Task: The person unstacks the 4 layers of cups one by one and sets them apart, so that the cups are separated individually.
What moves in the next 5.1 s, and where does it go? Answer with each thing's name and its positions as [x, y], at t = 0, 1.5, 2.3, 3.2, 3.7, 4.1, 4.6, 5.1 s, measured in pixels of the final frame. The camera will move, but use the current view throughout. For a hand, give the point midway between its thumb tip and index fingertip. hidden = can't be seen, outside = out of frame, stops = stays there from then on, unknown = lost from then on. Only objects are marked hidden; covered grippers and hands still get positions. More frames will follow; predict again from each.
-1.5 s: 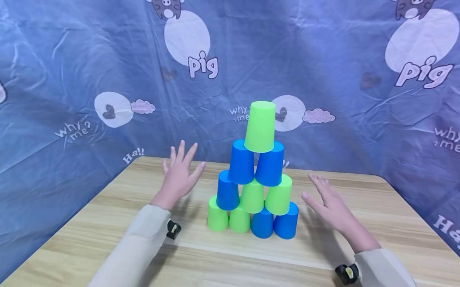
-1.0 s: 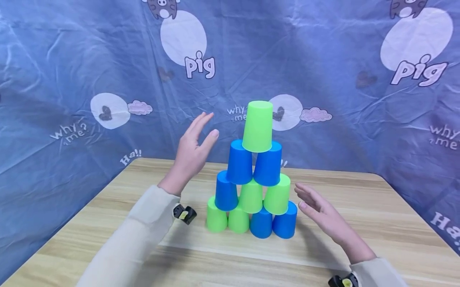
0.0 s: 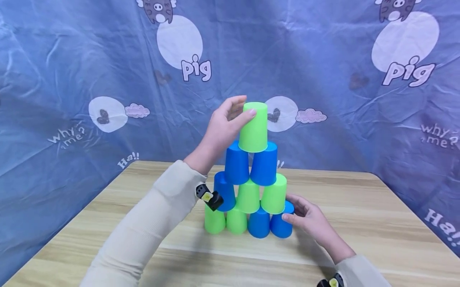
green plastic cup: [254, 128] [242, 119] [206, 120] [173, 151] [156, 174] [145, 184] stops
left hand: [255, 103] [248, 95] [207, 99] [172, 137] [155, 162] [143, 173] stops

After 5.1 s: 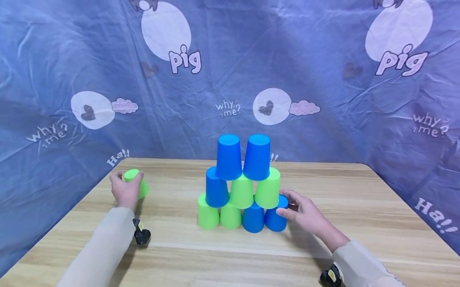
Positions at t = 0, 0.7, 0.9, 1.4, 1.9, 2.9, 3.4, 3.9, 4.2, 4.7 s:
blue plastic cup: [229, 157] [229, 157] [229, 157] [229, 157] [230, 157] [213, 143] [190, 139] [172, 142] [165, 150] [162, 161]
left hand: [132, 172] [181, 148] [198, 145] [231, 142] [233, 144] [215, 130] [190, 126] [171, 131] [162, 139] [158, 151]

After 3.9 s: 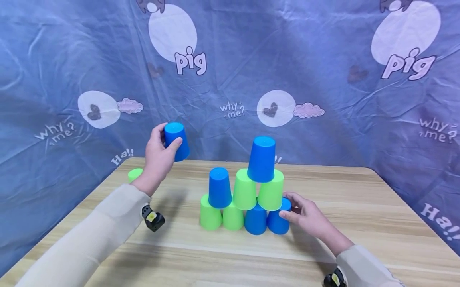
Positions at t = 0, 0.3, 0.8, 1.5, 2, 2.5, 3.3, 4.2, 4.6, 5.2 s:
blue plastic cup: [177, 142] [169, 150] [166, 160] [162, 174] [161, 179] stops
left hand: [176, 131] [167, 139] [163, 151] [159, 166] [157, 174] [157, 175] [155, 154] [245, 144] [265, 148] [268, 153]

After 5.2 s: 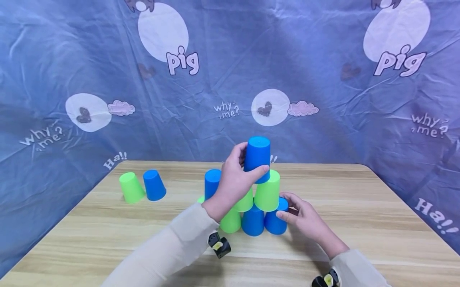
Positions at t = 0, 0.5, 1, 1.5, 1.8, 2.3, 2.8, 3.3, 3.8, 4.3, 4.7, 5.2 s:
blue plastic cup: [257, 159] [255, 158] [244, 153] [222, 150] [209, 151] [182, 150] [152, 156] [120, 162] [94, 173] [90, 187] [98, 193] [103, 199]
left hand: [263, 153] [261, 152] [249, 147] [224, 144] [211, 144] [182, 144] [151, 150] [117, 156] [90, 169] [84, 184] [92, 192] [96, 198]

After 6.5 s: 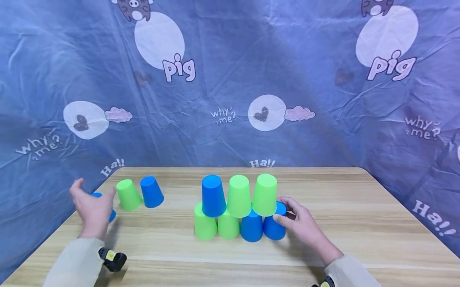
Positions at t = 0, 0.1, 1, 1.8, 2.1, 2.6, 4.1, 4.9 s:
blue plastic cup: [213, 196] [213, 196] [213, 196] [214, 195] [214, 195] [213, 196] [154, 197] [121, 215]
left hand: [95, 184] [101, 176] [185, 171] [215, 177] [216, 181] [216, 182] [150, 182] [113, 200]

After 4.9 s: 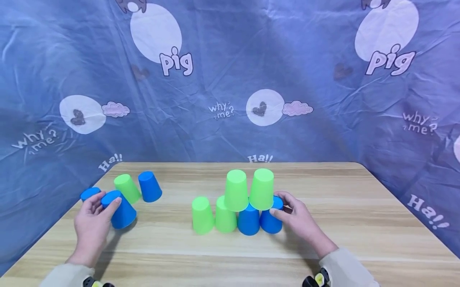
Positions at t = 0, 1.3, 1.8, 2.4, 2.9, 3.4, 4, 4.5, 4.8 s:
left hand: [111, 195] [112, 197] [109, 183] [170, 173] [218, 184] [235, 188] [240, 190] [239, 190] [232, 186]

